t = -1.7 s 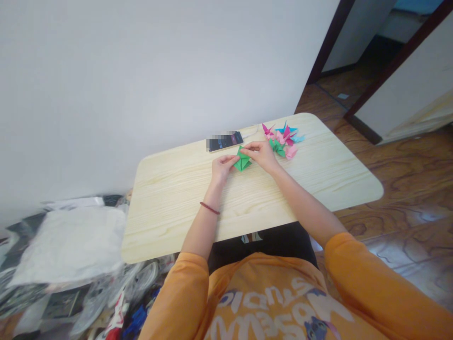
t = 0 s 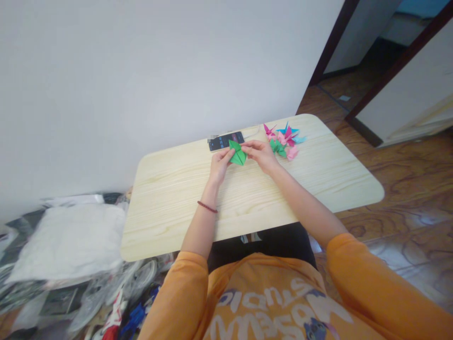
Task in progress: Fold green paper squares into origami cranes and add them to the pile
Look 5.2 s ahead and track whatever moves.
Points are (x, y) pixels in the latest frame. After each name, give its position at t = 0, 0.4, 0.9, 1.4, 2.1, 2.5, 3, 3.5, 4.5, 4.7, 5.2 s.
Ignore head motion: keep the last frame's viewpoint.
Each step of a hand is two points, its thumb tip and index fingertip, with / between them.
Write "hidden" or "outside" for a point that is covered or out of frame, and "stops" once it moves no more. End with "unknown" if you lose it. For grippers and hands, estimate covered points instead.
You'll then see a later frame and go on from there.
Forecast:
left hand: (237, 148)/(238, 151) (239, 150)/(236, 150) (239, 152)/(235, 148) (237, 151)/(231, 145) (238, 152)/(235, 149) (240, 153)/(236, 149) (241, 153)/(235, 148) (246, 158)/(238, 147) (250, 162)/(242, 144) (246, 154)/(240, 145) (246, 159)/(240, 147)
right hand: (240, 148)/(240, 147) (240, 151)/(241, 149) (240, 154)/(245, 151) (241, 152)/(245, 149) (241, 151)/(246, 149) (241, 151)/(246, 149) (240, 151)/(246, 149) (241, 148)/(247, 148) (244, 146)/(251, 146) (243, 147)/(250, 147) (243, 147)/(245, 146)

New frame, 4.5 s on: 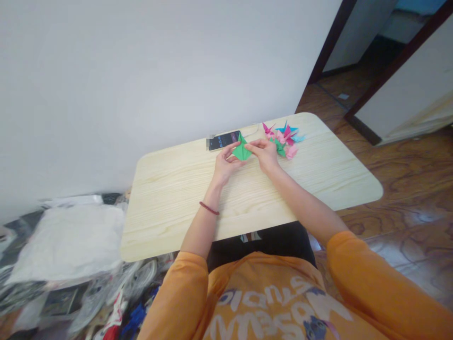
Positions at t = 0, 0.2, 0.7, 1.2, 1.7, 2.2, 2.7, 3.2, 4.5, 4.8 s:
partly folded green origami paper: (241, 149) (240, 149) (241, 154) (242, 158) (242, 164) (242, 163) (244, 163) (242, 162) (236, 158) (235, 155)
left hand: (249, 162)/(241, 143) (245, 153)/(239, 144) (245, 158)/(239, 146) (246, 161)/(240, 150) (247, 160)/(240, 154) (247, 162)/(242, 154) (249, 163)/(243, 155) (247, 161)/(241, 155) (240, 152)/(231, 151) (237, 151)/(229, 152)
right hand: (243, 145)/(250, 145) (242, 146)/(249, 146) (242, 146)/(244, 145) (241, 150)/(245, 150) (240, 152)/(245, 151) (244, 145)/(247, 151) (244, 141)/(248, 148) (241, 146)/(247, 152) (238, 151)/(243, 156) (237, 152)/(242, 157)

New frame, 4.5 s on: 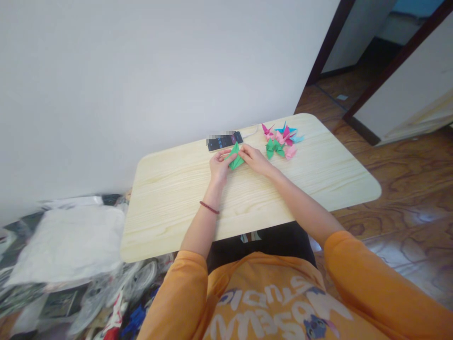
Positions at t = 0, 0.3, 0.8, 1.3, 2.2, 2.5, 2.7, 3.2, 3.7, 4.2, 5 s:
left hand: (239, 153)/(231, 152) (237, 152)/(229, 153) (239, 153)/(235, 152) (228, 148)/(225, 152) (232, 152)/(230, 150) (231, 153)/(232, 149) (230, 155)/(230, 148) (232, 149)/(224, 147) (233, 151)/(223, 148) (234, 152)/(233, 148) (232, 152)/(231, 147)
right hand: (238, 152)/(243, 156) (237, 153)/(242, 158) (239, 153)/(242, 153) (240, 155)/(244, 156) (239, 152)/(243, 154) (242, 151)/(245, 152) (244, 149)/(247, 150) (239, 150)/(242, 152) (241, 149)/(240, 146) stops

